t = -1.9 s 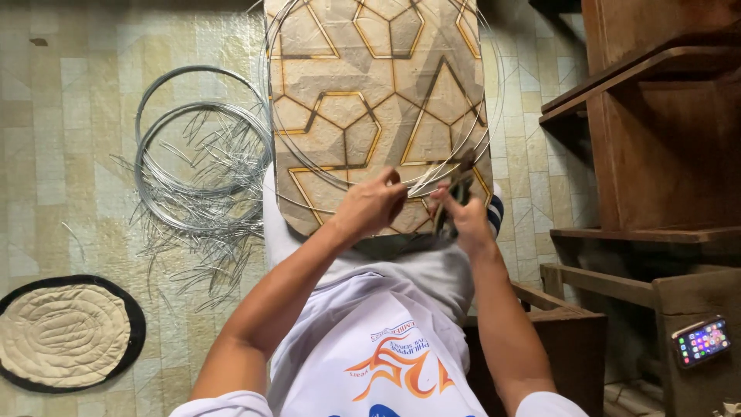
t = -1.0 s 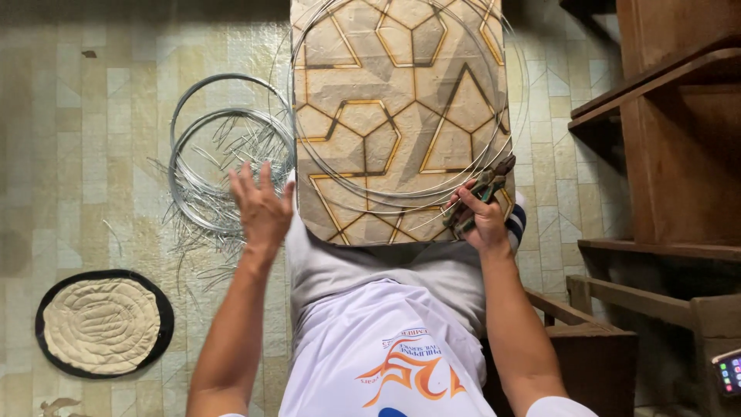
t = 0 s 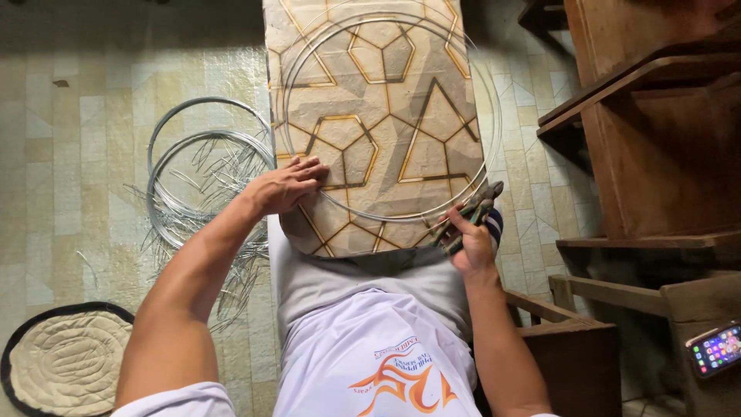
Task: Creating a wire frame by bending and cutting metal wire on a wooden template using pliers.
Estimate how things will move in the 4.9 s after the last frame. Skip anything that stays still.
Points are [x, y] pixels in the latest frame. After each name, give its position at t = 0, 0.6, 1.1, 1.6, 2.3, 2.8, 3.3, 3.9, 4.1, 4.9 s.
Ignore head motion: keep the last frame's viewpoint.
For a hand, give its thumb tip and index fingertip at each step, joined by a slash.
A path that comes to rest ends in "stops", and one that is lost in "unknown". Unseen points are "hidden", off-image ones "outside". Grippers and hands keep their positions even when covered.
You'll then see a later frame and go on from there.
green-handled cutting pliers: [471, 215] [437, 220] [415, 217] [449, 203] stops
left hand: [309, 197]/[320, 186] [284, 164]/[283, 144] [367, 235]/[366, 221] [333, 215]/[344, 221] [369, 221]/[371, 219] [367, 222]/[371, 223] [367, 223]/[372, 224] [370, 226]/[374, 225] stops
right hand: [451, 211]/[456, 207] [414, 213]/[420, 211] [392, 208]/[398, 207] [429, 194]/[433, 194] stops

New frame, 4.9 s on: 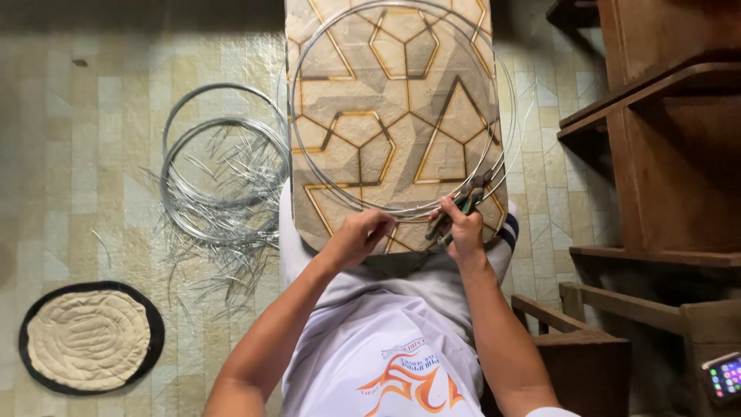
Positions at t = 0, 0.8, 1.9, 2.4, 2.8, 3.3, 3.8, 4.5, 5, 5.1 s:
green-handled cutting pliers: [463, 205] [460, 207] [462, 210] [463, 208] [468, 204] [464, 203] [427, 218] [437, 239] [425, 235] [425, 235]
left hand: [387, 227]/[391, 224] [399, 243]/[400, 242] [405, 236]/[402, 243] [404, 238]/[403, 245] [403, 238]/[401, 247] [383, 236]/[380, 245] [396, 216]/[394, 211] stops
right hand: [440, 199]/[445, 199] [439, 202]/[441, 205] [444, 204]/[443, 213] [446, 196]/[447, 202] [455, 198]/[451, 197] [443, 199]/[446, 200] [408, 202]/[408, 207] [419, 246]/[420, 239] [415, 247]/[422, 248] [413, 248]/[421, 249]

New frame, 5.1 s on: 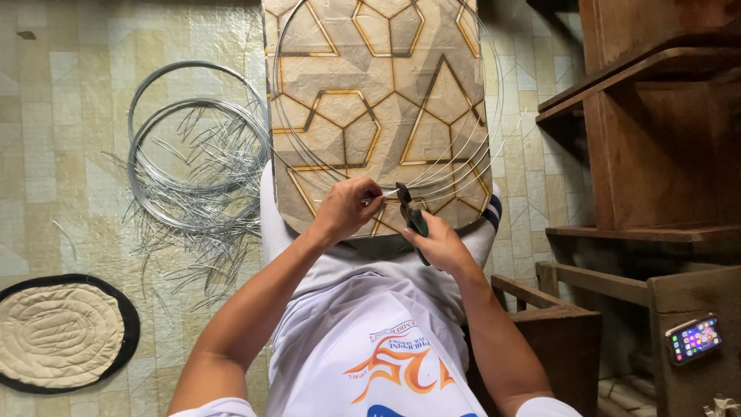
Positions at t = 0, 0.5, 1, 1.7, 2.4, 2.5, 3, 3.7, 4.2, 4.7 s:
green-handled cutting pliers: [412, 217] [411, 216] [406, 212] [402, 215] [428, 214] [447, 200] [448, 177] [451, 177] [480, 183] [446, 197]
loose bundle of silver wire loops: [382, 90] [382, 89] [383, 88] [386, 85] [388, 84] [390, 84] [389, 92] [390, 92] [401, 96] [385, 90]
left hand: [383, 200]/[381, 196] [383, 200]/[379, 196] [379, 199]/[374, 195] [407, 184]/[406, 181] [386, 191]/[389, 188] [387, 202]/[388, 199] [355, 212]/[345, 212] [343, 197]/[342, 176] [358, 206]/[361, 173] [288, 152]/[294, 118]
right hand: [401, 230]/[408, 231] [402, 228]/[408, 229] [397, 239]/[401, 233] [386, 231]/[400, 234] [412, 223]/[409, 227] [431, 202]/[427, 197] [437, 173]/[432, 170] [440, 172]/[437, 169] [470, 176]/[467, 174] [437, 185]/[434, 185]

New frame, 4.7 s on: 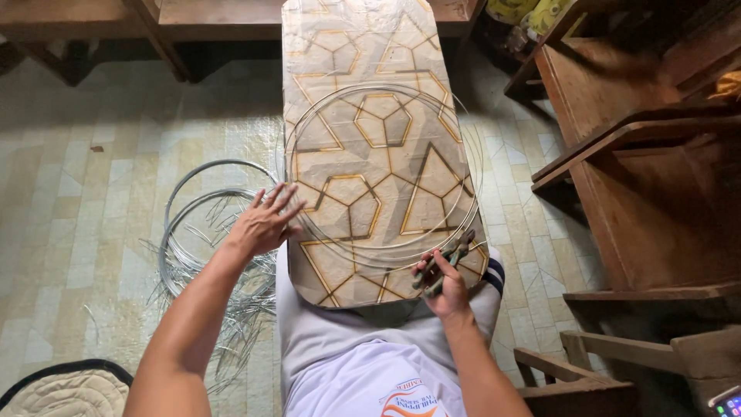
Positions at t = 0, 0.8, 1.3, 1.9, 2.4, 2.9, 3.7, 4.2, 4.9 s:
green-handled cutting pliers: [446, 263] [419, 262] [451, 242] stops
left hand: [301, 230]/[307, 201] [363, 252]/[369, 250] [354, 255]/[362, 256] [370, 263]/[374, 262] [376, 268]/[379, 266] [373, 261]/[378, 261] [373, 254]/[375, 257] [372, 256]/[371, 257] [388, 261]/[396, 265]
right hand: [436, 252]/[434, 252] [412, 246]/[405, 248] [432, 235]/[436, 233] [431, 237]/[436, 238] [431, 237]/[437, 237] [430, 237]/[435, 238] stops

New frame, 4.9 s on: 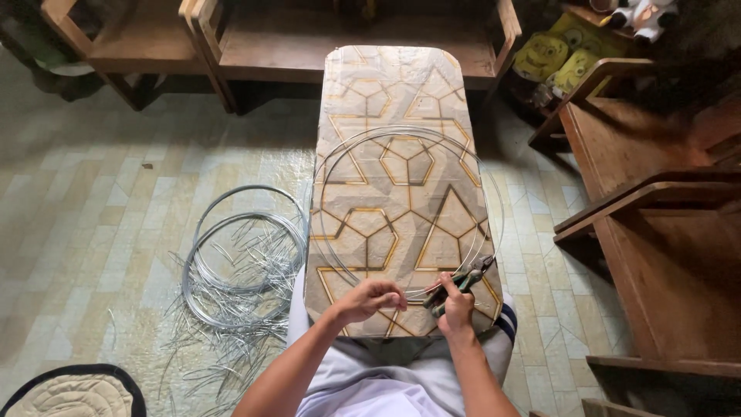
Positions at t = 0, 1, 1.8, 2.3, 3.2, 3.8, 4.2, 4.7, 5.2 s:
green-handled cutting pliers: [462, 284] [460, 287] [462, 283] [459, 284] [473, 281] [466, 279] [461, 263] [458, 264] [451, 298]
loose bundle of silver wire loops: [406, 212] [406, 213] [402, 210] [402, 209] [401, 211] [397, 217] stops
left hand: [401, 296]/[408, 300] [404, 295]/[400, 300] [407, 302]/[399, 318] [407, 310]/[406, 323] [411, 305]/[413, 304] [353, 295]/[359, 293] [378, 310]/[379, 303] [395, 307]/[390, 305] [390, 296]/[385, 295]
right hand: [440, 274]/[443, 276] [455, 272]/[444, 279] [430, 276]/[442, 278] [434, 278]/[441, 281] [457, 271]/[458, 275] [443, 272]/[446, 275] [437, 261]/[442, 263] [432, 266]/[437, 263] [437, 316]/[442, 311]

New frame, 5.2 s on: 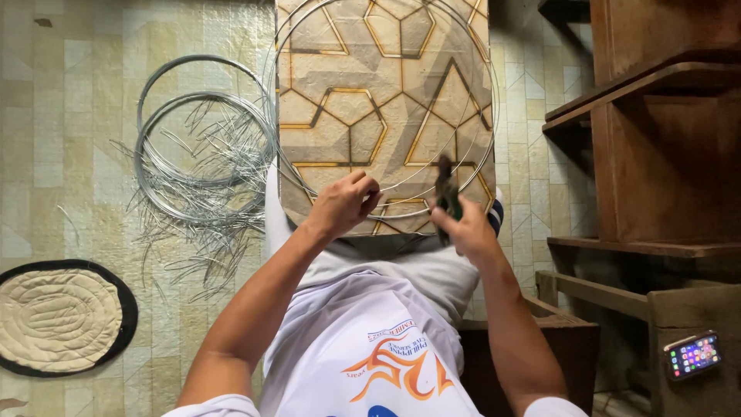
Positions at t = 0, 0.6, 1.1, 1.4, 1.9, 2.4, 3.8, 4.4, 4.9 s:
green-handled cutting pliers: [446, 197] [422, 212] [419, 211] [417, 208] [416, 209] [415, 211] [464, 172] [465, 176] [473, 196]
loose bundle of silver wire loops: [384, 102] [384, 102] [384, 102] [384, 101] [384, 100] [384, 102] [372, 109] [364, 109] [397, 97]
left hand: [378, 195]/[373, 194] [381, 191]/[370, 194] [384, 198]/[372, 198] [397, 198]/[397, 176] [419, 187]/[419, 183] [412, 185]/[413, 181] [304, 166]/[288, 180] [268, 178]/[251, 171] [286, 87]/[283, 85]
right hand: [430, 216]/[435, 210] [419, 234]/[421, 223] [416, 233]/[421, 225] [401, 233]/[413, 225] [406, 219]/[420, 224] [422, 232]/[412, 204] [438, 168]/[446, 164] [442, 170]/[450, 165] [451, 192]/[458, 183]

